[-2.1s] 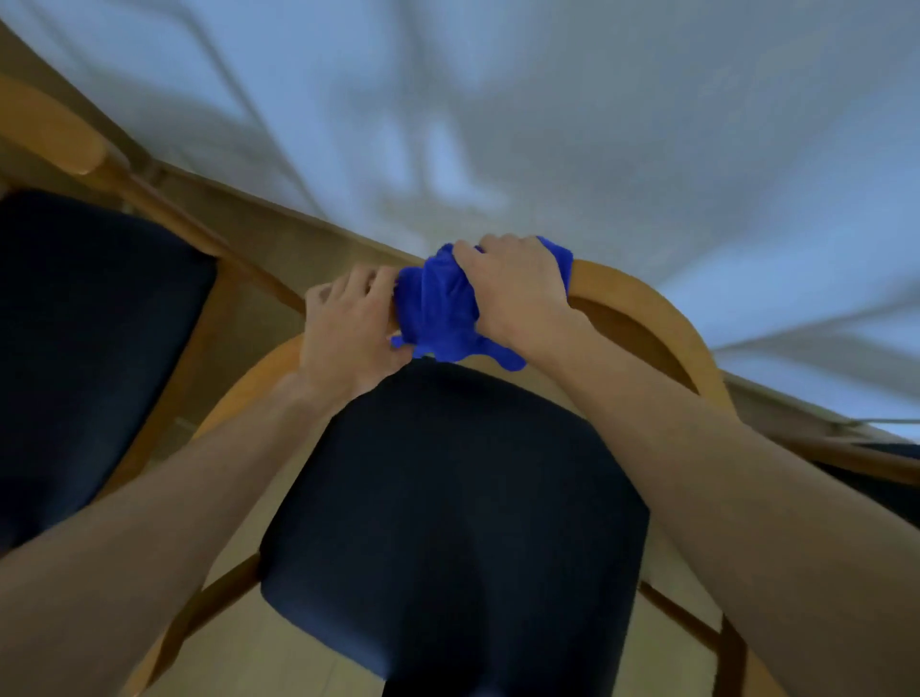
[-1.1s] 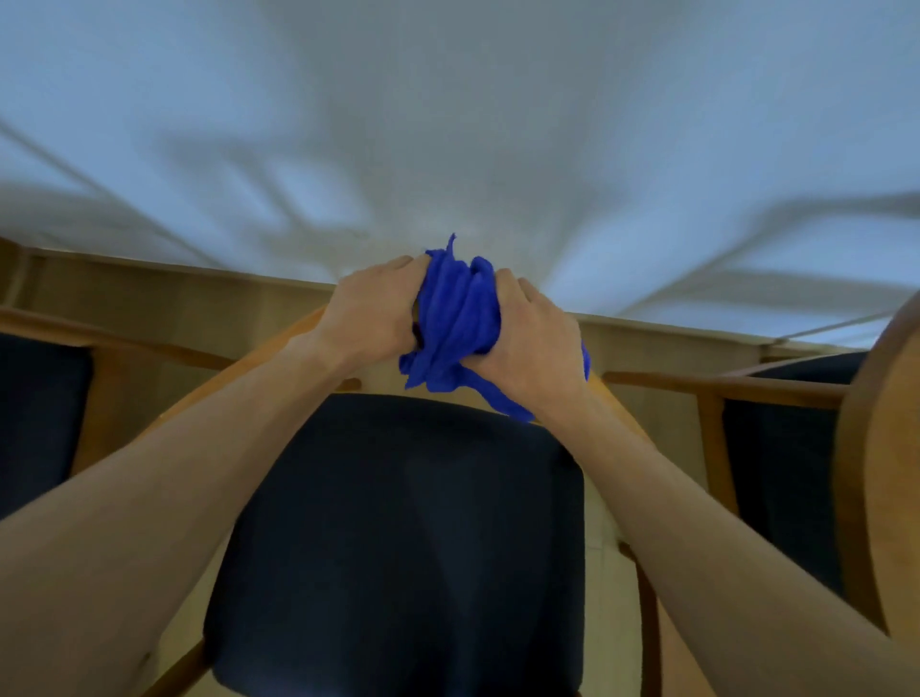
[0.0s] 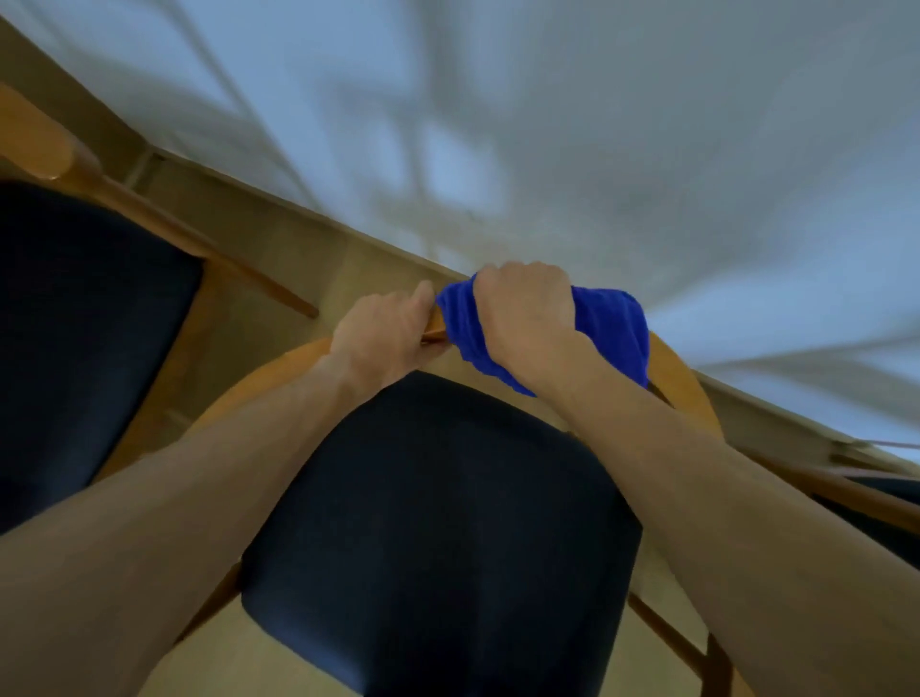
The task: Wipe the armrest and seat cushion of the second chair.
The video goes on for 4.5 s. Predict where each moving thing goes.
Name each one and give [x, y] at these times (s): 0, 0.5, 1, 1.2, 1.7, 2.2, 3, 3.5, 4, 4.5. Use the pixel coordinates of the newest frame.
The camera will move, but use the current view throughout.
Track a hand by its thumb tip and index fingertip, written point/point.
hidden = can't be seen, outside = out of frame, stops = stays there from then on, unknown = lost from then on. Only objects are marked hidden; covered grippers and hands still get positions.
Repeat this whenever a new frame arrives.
blue cleaning cloth: [543, 331] [505, 338] [535, 327] [532, 341] [512, 329] [585, 355] [695, 523] [740, 683] outside outside
left hand: [453, 337]/[425, 312] [450, 335]/[425, 297] [454, 341]/[413, 320] [457, 340]/[419, 316] [443, 340]/[422, 319] [456, 348]/[436, 301] [680, 473]/[719, 445] [700, 627]/[780, 622] outside [699, 673]/[802, 686]
right hand: [507, 296]/[508, 307] [447, 328]/[454, 312] [518, 329]/[536, 295] [506, 332]/[505, 312] [464, 308]/[461, 304] [573, 338]/[595, 318] [696, 489]/[737, 493] [706, 659]/[804, 689] outside [684, 694]/outside

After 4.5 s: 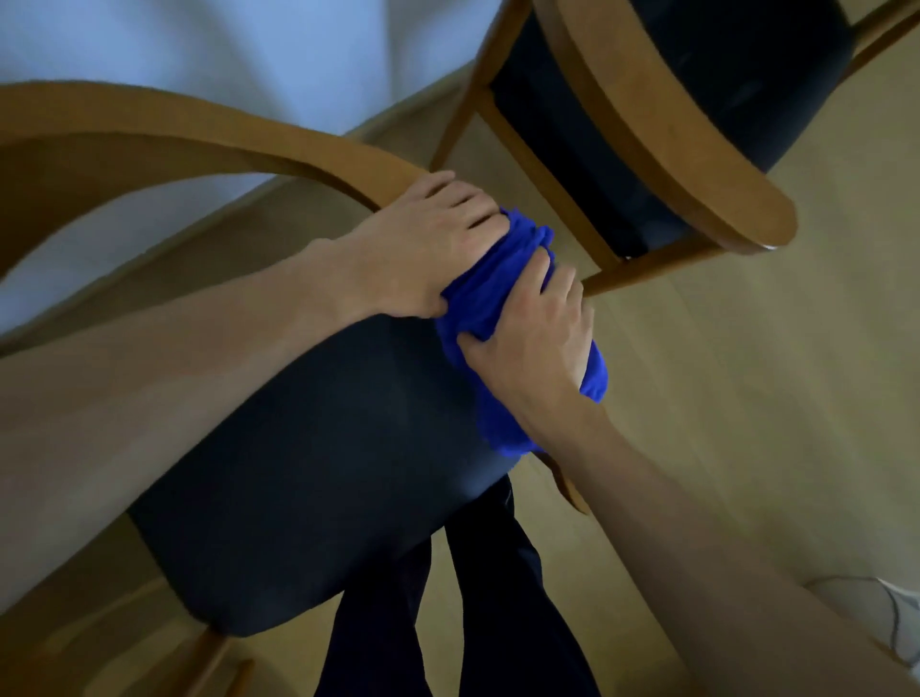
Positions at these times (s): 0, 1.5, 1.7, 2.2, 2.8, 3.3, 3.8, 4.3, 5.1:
blue cleaning cloth: [506, 319] [566, 409] [557, 393] [424, 242] [423, 221] [571, 417] [561, 386] [361, 216] outside
left hand: [449, 304]/[499, 228] [537, 396]/[611, 341] [497, 378]/[585, 290] [330, 240]/[356, 105] [352, 272]/[371, 121] [538, 386]/[629, 358] [506, 356]/[574, 306] [196, 244]/[180, 136] outside
right hand: [461, 328]/[536, 262] [512, 413]/[590, 385] [507, 394]/[589, 373] [364, 228]/[400, 138] [377, 227]/[408, 144] [517, 414]/[612, 398] [520, 377]/[606, 334] [285, 194]/[276, 116] [12, 577]/outside

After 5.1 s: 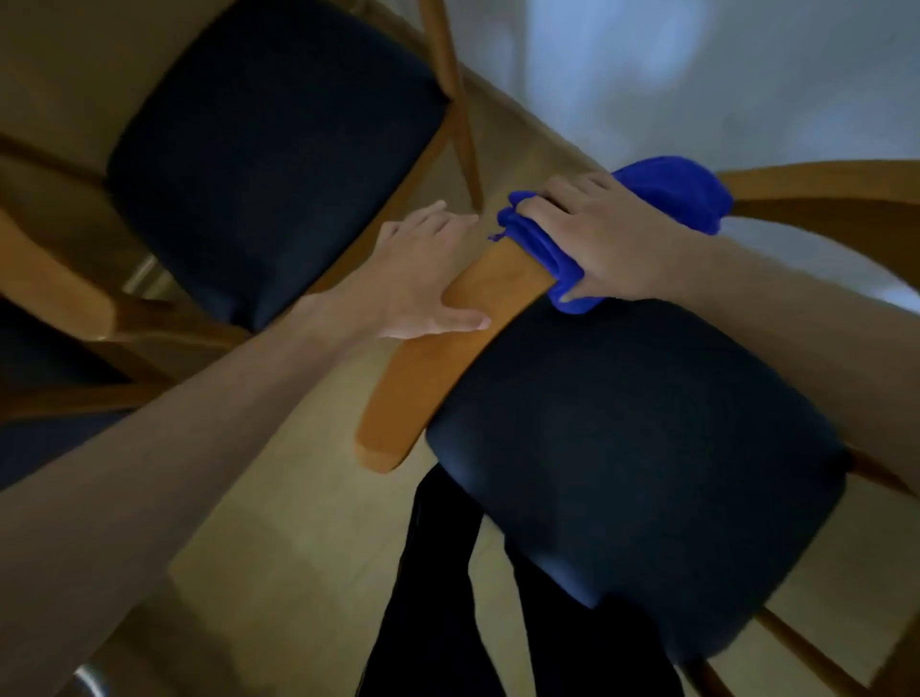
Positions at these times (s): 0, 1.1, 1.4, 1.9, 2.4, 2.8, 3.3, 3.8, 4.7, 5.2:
blue cleaning cloth: [611, 227] [546, 244] [584, 234] [703, 230] [843, 369] [666, 470] [655, 454] [695, 441] [765, 331] [673, 389]
left hand: [491, 317]/[474, 211] [541, 311]/[519, 232] [614, 201]/[584, 204] [724, 252]/[719, 205] [772, 397]/[833, 395] [639, 473]/[651, 463] [592, 478]/[632, 457] [686, 415]/[691, 400] [718, 331]/[762, 303] [643, 382]/[683, 359]
right hand: [559, 306]/[526, 213] [540, 317]/[527, 201] [617, 218]/[671, 175] [745, 259]/[805, 181] [813, 450]/[835, 425] [673, 533]/[673, 517] [622, 532]/[651, 491] [739, 454]/[729, 455] [755, 368]/[790, 328] [685, 436]/[692, 385]

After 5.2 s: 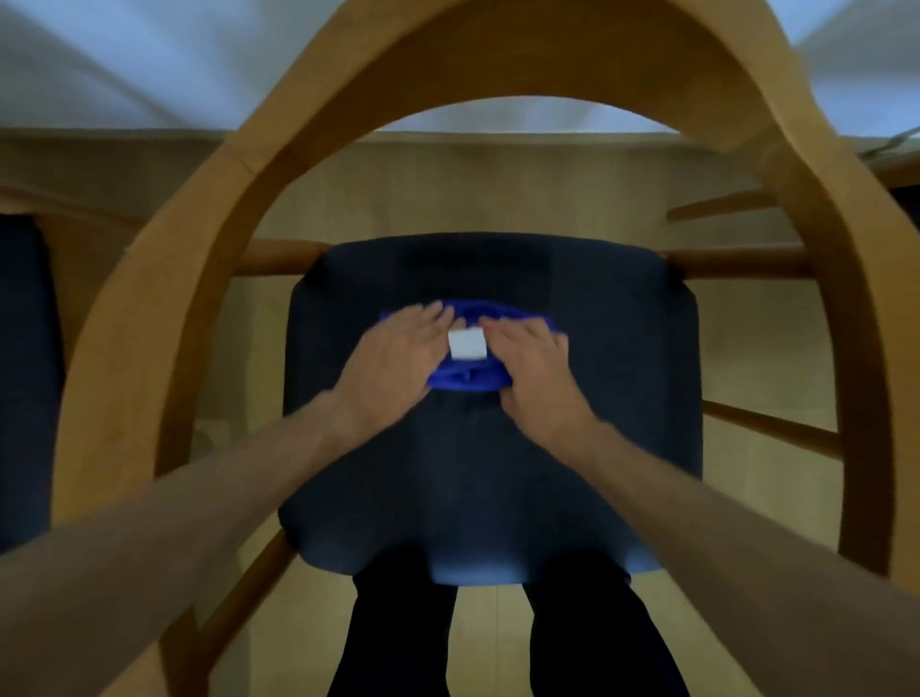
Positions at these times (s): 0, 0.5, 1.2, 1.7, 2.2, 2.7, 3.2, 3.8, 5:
blue cleaning cloth: [469, 348] [488, 222] [530, 438] [608, 254] [591, 451] [628, 310] [707, 302] [629, 479] [557, 242]
left hand: [437, 364]/[455, 312] [454, 252]/[463, 224] [506, 443]/[515, 429] [579, 250]/[593, 227] [556, 466]/[588, 434] [599, 320]/[632, 294] [697, 303]/[711, 271] [596, 459]/[618, 447] [525, 255]/[536, 237]
right hand: [514, 382]/[484, 329] [520, 251]/[513, 207] [559, 473]/[536, 399] [635, 294]/[624, 234] [613, 485]/[596, 428] [641, 360]/[633, 300] [721, 340]/[725, 298] [629, 507]/[631, 467] [584, 265]/[571, 222]

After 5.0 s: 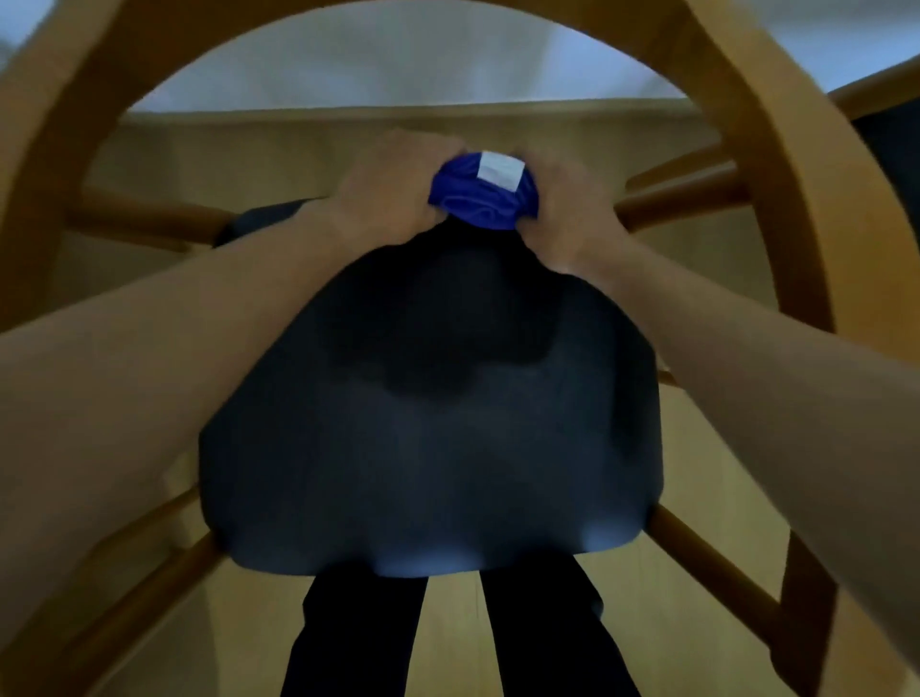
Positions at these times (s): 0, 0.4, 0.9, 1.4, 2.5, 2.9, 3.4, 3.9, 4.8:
blue cleaning cloth: [484, 191] [415, 421] [292, 233] [240, 298] [221, 280] [329, 455] [216, 394] [330, 497] [213, 532]
left hand: [450, 206]/[461, 187] [370, 447]/[401, 395] [251, 257]/[260, 217] [224, 348]/[185, 298] [173, 310]/[193, 297] [310, 494]/[279, 432] [205, 455]/[174, 409] [342, 564]/[298, 522] [261, 585]/[196, 557]
right hand: [516, 215]/[499, 168] [450, 454]/[420, 393] [336, 234]/[302, 201] [262, 297]/[226, 245] [267, 266]/[219, 236] [376, 450]/[330, 424] [258, 386]/[193, 361] [349, 467]/[290, 478] [190, 509]/[165, 524]

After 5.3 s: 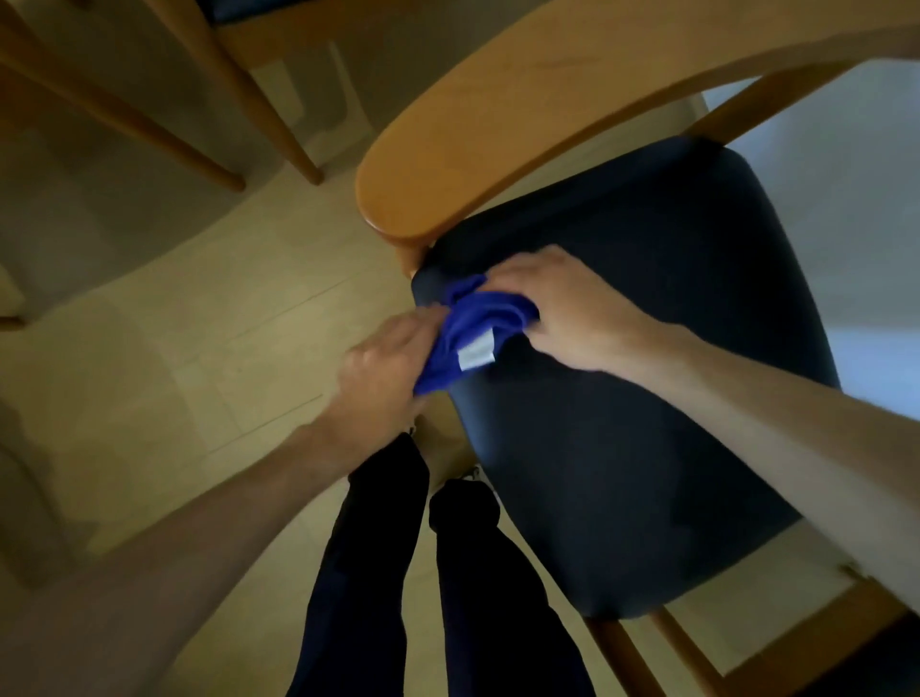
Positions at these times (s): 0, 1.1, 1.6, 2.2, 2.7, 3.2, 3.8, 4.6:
blue cleaning cloth: [471, 333] [535, 417] [529, 270] [651, 400] [695, 540] [655, 301] [664, 508] [612, 525]
left hand: [426, 380]/[436, 319] [497, 478]/[490, 407] [511, 308]/[505, 264] [633, 431]/[617, 398] [670, 593]/[694, 550] [605, 323]/[624, 301] [650, 512]/[661, 476] [631, 462]/[664, 454]
right hand: [518, 315]/[476, 292] [561, 414]/[540, 391] [564, 249]/[536, 218] [696, 396]/[661, 363] [726, 531]/[702, 510] [700, 297]/[681, 270] [661, 544]/[664, 449] [570, 546]/[645, 529]

